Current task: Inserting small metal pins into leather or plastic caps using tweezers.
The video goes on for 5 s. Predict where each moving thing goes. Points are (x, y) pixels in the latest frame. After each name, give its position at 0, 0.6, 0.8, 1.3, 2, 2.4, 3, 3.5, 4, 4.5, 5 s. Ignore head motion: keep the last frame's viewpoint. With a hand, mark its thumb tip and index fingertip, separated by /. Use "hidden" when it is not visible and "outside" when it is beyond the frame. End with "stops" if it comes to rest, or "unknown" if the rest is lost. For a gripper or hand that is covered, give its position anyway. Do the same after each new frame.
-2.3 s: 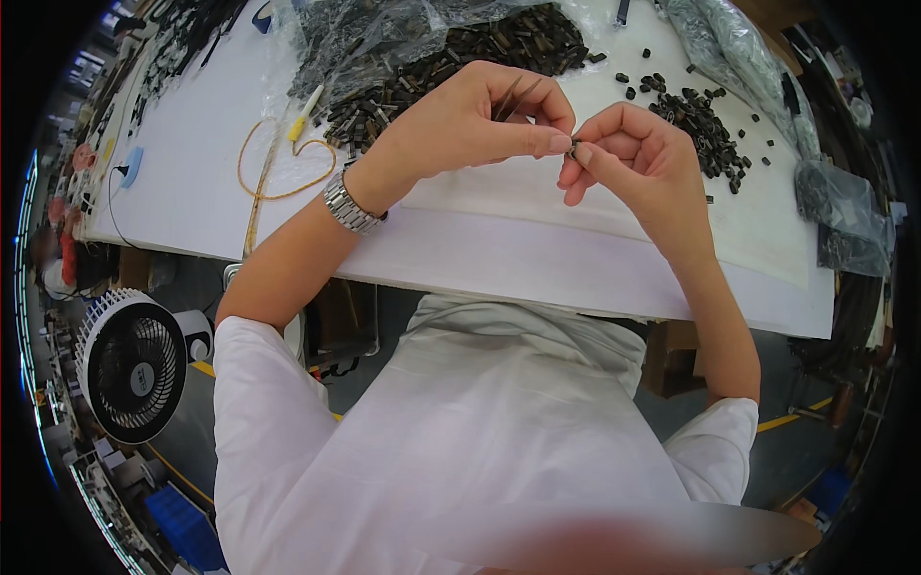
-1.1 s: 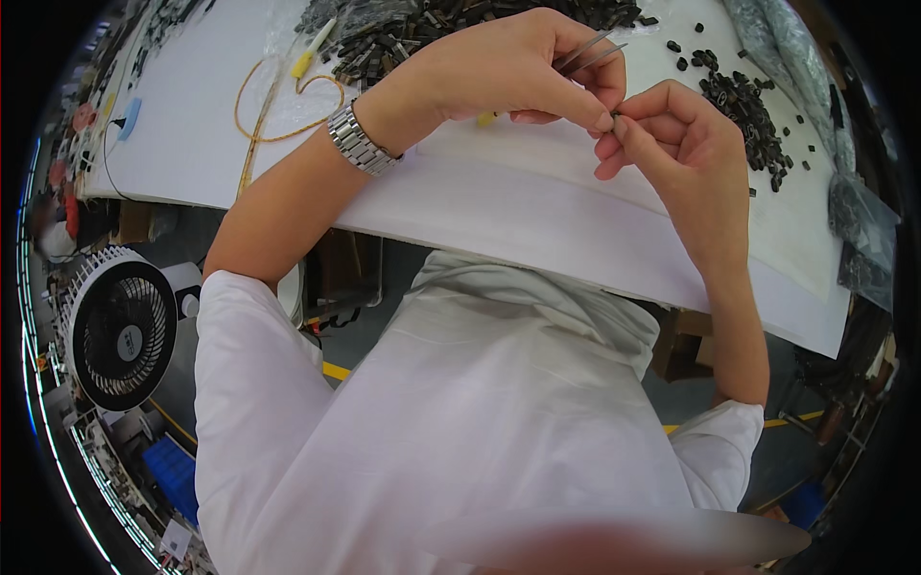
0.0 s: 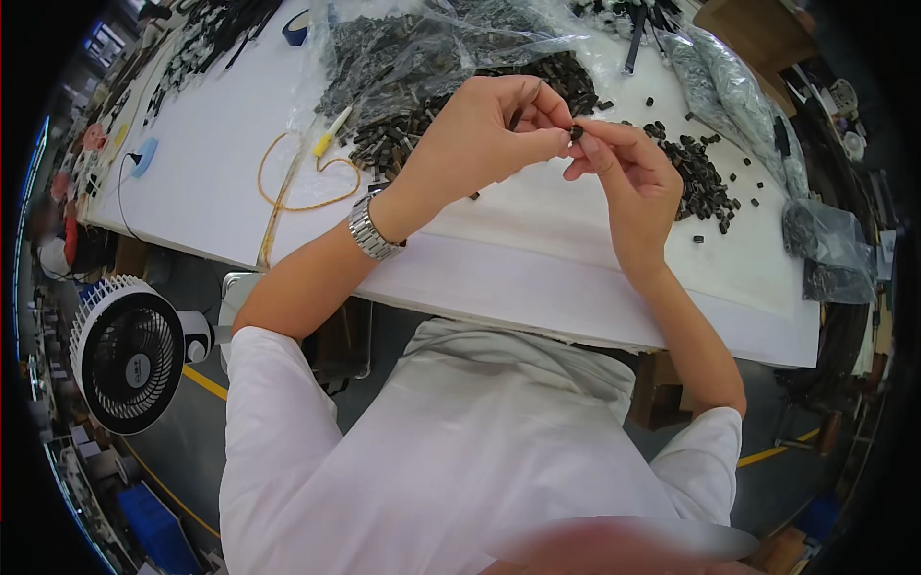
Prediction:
metal tweezers: (515, 118) (523, 137) (507, 120) (528, 129) (584, 182) (590, 180) (582, 186) (558, 240) (575, 213) (581, 219) (504, 157)
small dark leather loop: (576, 132) (568, 155) (567, 156) (599, 164) (598, 181) (594, 184) (593, 189) (573, 247) (591, 218) (593, 223) hidden
left hand: (567, 139)/(569, 126) (556, 150)/(554, 142) (559, 148)/(555, 148) (551, 145)/(560, 131) (566, 204)/(580, 178) (564, 204)/(563, 195) (547, 195)/(550, 189) (537, 231)/(528, 243) (578, 221)/(550, 246) (576, 224)/(565, 229) (553, 132)/(551, 157)
right hand: (592, 139)/(582, 122) (577, 157)/(563, 142) (575, 164)/(567, 152) (604, 172)/(600, 165) (596, 194)/(602, 188) (588, 195)/(599, 187) (587, 195)/(591, 174) (581, 252)/(562, 211) (595, 231)/(590, 201) (591, 227)/(592, 243) (677, 179)/(687, 198)

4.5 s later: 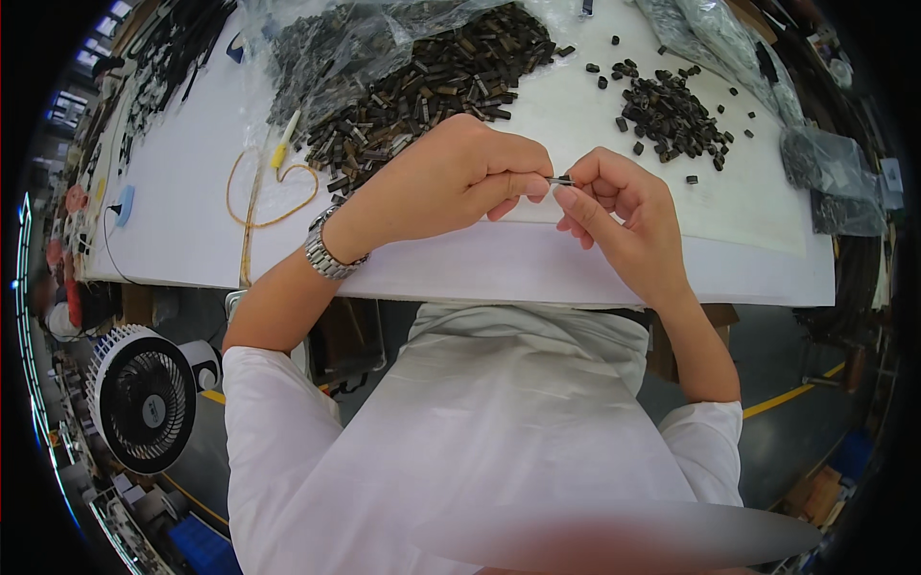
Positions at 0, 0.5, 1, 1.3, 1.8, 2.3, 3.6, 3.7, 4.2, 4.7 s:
metal tweezers: (551, 180) (457, 128) (442, 78) (471, 74) (486, 85) (482, 101) (468, 137) (465, 133) (460, 127) (453, 126)
small dark leather loop: hidden hidden (471, 78) (526, 80) (520, 94) (510, 100) (502, 120) (509, 124) (520, 163) (513, 167)
left hand: (546, 186)/(537, 193) (503, 91)/(509, 118) (461, 50)/(473, 69) (493, 80)/(491, 81) (513, 97)/(514, 89) (505, 110)/(497, 106) (488, 127)/(496, 107) (499, 129)/(503, 110) (515, 160)/(507, 152) (506, 170)/(493, 157)
right hand: (564, 187)/(569, 203) (657, 119)/(672, 138) (479, 79)/(489, 78) (531, 75)/(509, 74) (535, 87)/(529, 106) (521, 98)/(520, 114) (519, 107)/(502, 115) (524, 114)/(508, 122) (532, 166)/(530, 164) (532, 174)/(533, 175)

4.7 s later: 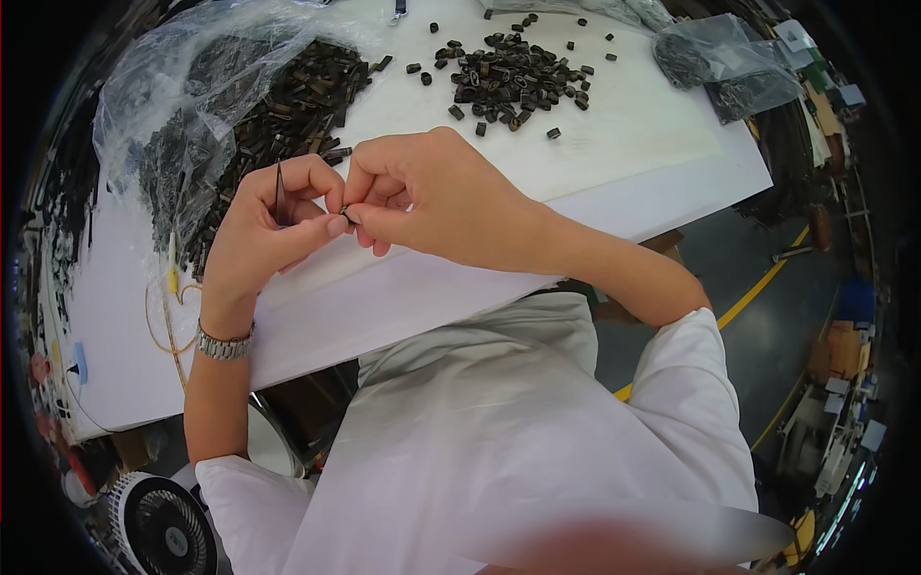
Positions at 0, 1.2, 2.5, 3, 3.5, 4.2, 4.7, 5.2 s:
metal tweezers: (279, 201) (270, 169) (307, 172) (361, 176) (367, 192) (378, 183) (381, 201) (384, 220)
small dark leather loop: (347, 214) (333, 150) (385, 164) (410, 145) (404, 159) (386, 177) (392, 199) (398, 221)
left hand: (343, 219)/(328, 212) (326, 159)/(316, 147) (342, 178)/(353, 174) (351, 195)/(357, 170) (364, 211)/(363, 186) (360, 233)/(360, 210) (354, 226)/(360, 208) (370, 232)/(358, 235)
right hand: (363, 214)/(366, 213) (345, 147)/(332, 134) (393, 168)/(389, 164) (422, 149)/(417, 147) (414, 164)/(413, 160) (382, 190)/(392, 163) (405, 198)/(380, 174) (397, 227)/(378, 206)

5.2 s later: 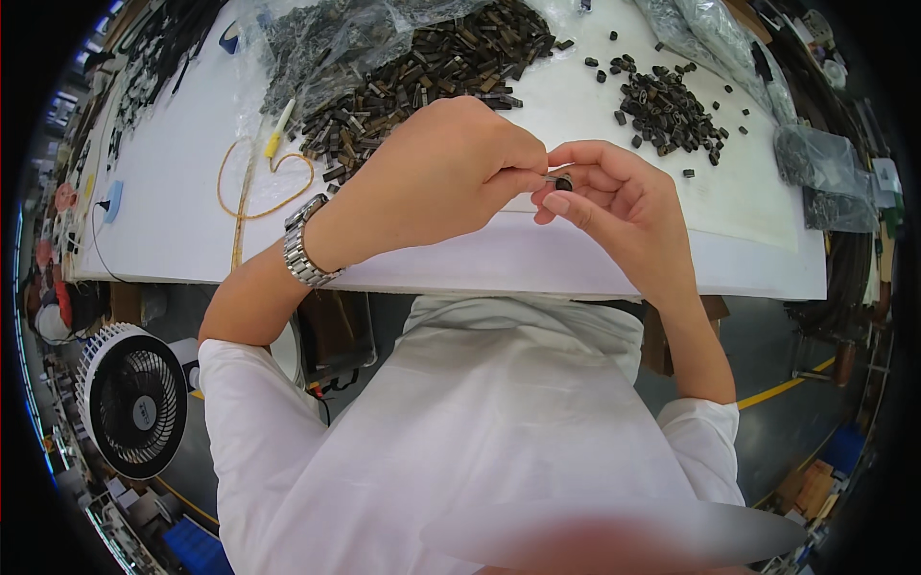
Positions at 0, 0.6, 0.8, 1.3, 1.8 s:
metal tweezers: (550, 177) (543, 216) (540, 231) (544, 194) (546, 205)
small dark leather loop: (563, 184) (561, 219) (559, 236) (562, 191) (566, 203)
left hand: (533, 181)/(518, 179) (523, 221)/(514, 227) (531, 231)/(515, 247) (543, 193)/(537, 229) (534, 215)/(539, 209)
right hand: (561, 188)/(547, 162) (572, 216)/(553, 210) (565, 232)/(547, 226) (568, 196)/(561, 188) (581, 210)/(559, 187)

